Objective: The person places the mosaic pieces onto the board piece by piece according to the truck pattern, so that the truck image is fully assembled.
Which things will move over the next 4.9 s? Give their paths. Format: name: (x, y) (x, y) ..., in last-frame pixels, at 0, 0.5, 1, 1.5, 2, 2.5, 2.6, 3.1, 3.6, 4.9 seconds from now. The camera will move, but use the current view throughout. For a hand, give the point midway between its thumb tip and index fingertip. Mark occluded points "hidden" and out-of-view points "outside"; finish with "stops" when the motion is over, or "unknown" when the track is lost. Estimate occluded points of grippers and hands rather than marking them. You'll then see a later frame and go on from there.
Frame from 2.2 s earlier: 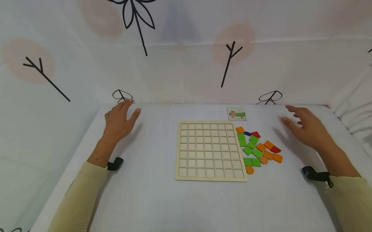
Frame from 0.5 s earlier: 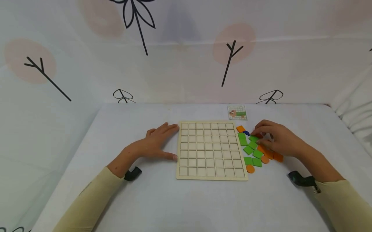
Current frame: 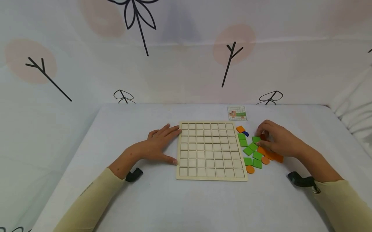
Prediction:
green square tile: (256, 140) (256, 137) (241, 147) (236, 155) stops
green square tile: (253, 147) (253, 147) (253, 147) (253, 147) (253, 147) (253, 147) (253, 147) (256, 147) (256, 142) (234, 148)
right hand: (263, 141) (261, 139) (246, 149) (241, 156) (243, 156) (259, 143) (260, 144) (263, 149) (258, 144) (239, 147)

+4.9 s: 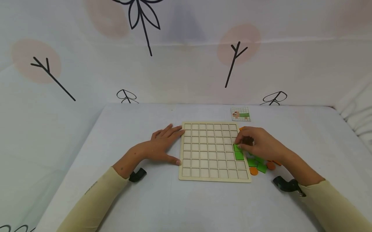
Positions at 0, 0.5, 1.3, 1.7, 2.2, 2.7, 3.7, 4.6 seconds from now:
green square tile: hidden hidden (245, 137) (245, 138) (240, 139) (231, 144) (229, 147) (229, 148)
right hand: (243, 147) (242, 143) (249, 137) (250, 139) (244, 138) (236, 144) (236, 146) (252, 147)

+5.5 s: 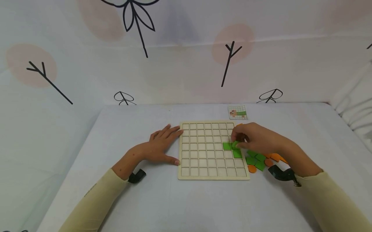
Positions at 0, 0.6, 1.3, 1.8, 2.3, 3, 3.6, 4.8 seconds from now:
green square tile: (236, 145) (231, 149) (229, 151) stops
green square tile: (252, 153) (252, 153) (252, 153) (252, 153) (252, 153) (252, 153) (253, 153) (244, 142)
right hand: (240, 146) (235, 149) (234, 151) (233, 151) (235, 149) (256, 151) (257, 157) (249, 144)

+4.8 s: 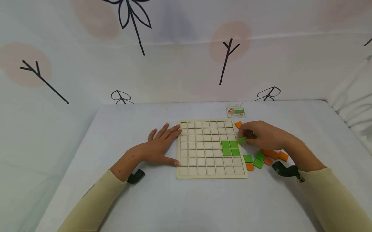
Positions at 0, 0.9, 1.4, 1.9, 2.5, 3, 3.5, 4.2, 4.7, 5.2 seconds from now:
green square tile: (242, 140) (219, 143) stops
green square tile: (248, 159) (248, 159) (248, 159) (248, 159) (248, 159) (248, 159) (248, 159) (248, 158) (248, 153) (246, 143)
right hand: (248, 142) (223, 143) (222, 144) (223, 143) (222, 142) (234, 142) (250, 154) (251, 160) (251, 156) (248, 148)

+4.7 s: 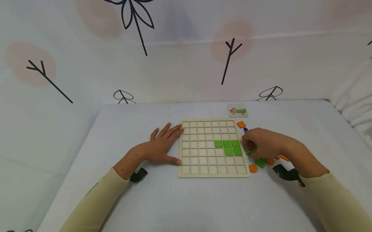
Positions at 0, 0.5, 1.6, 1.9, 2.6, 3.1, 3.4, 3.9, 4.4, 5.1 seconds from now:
green square tile: (250, 152) (248, 143) (219, 148) (220, 148) (220, 151) stops
right hand: (253, 155) (250, 147) (225, 147) (224, 148) (225, 150) (232, 143) (244, 143) (262, 153) (264, 157) (265, 157)

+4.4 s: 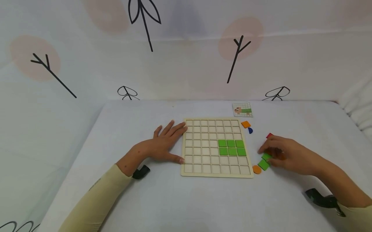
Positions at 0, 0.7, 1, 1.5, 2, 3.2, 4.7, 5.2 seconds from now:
green square tile: (267, 157) (268, 154) (260, 148) (239, 142) (223, 138) (214, 143) stops
right hand: (269, 159) (270, 158) (261, 153) (242, 145) (226, 140) (217, 141) (250, 148) (267, 164)

